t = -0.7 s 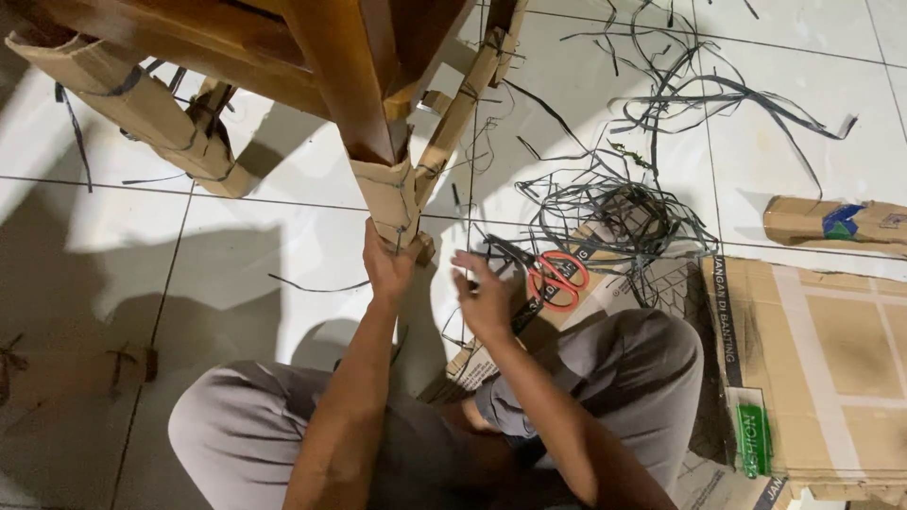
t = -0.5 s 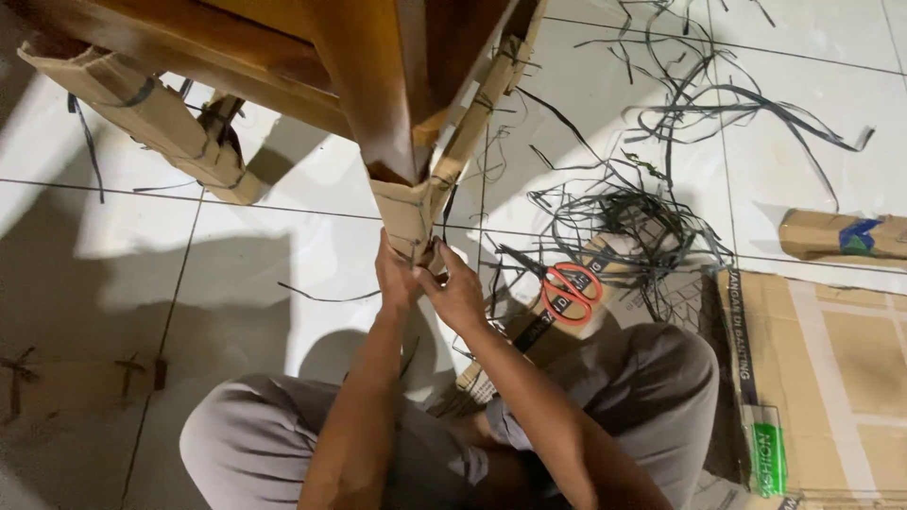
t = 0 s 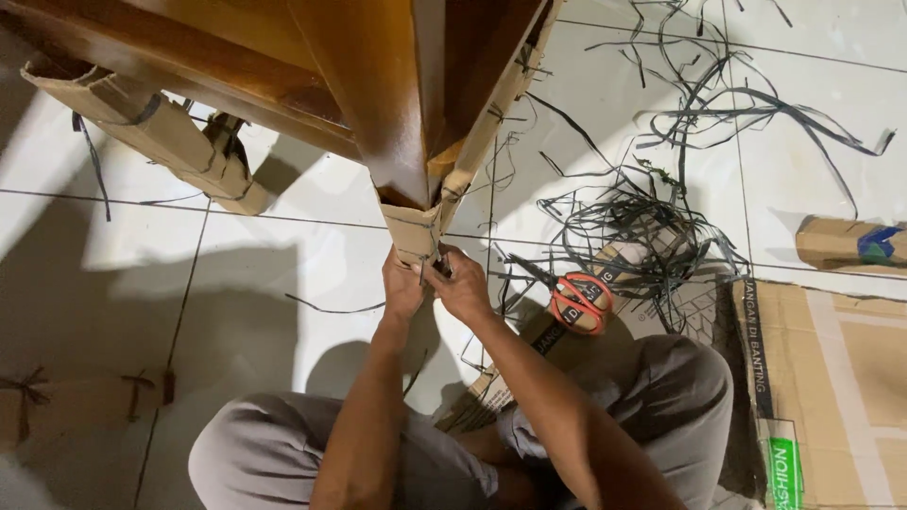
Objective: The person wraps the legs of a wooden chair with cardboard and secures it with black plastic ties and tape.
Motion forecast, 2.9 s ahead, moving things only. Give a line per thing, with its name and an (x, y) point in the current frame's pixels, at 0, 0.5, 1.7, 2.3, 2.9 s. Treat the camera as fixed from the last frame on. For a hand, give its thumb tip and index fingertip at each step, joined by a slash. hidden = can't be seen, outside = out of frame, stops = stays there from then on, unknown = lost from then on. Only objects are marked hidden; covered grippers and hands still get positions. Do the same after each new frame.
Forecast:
black plastic tie: (424, 269) (425, 272) (414, 271) (418, 278) (428, 297)
left hand: (432, 253)/(420, 247) (437, 258)/(422, 250) (415, 262)/(410, 231) (393, 274)/(399, 275) (424, 290)/(426, 306)
right hand: (426, 266)/(433, 254) (424, 267)/(438, 257) (415, 266)/(428, 267) (439, 282)/(448, 263) (455, 339)/(439, 321)

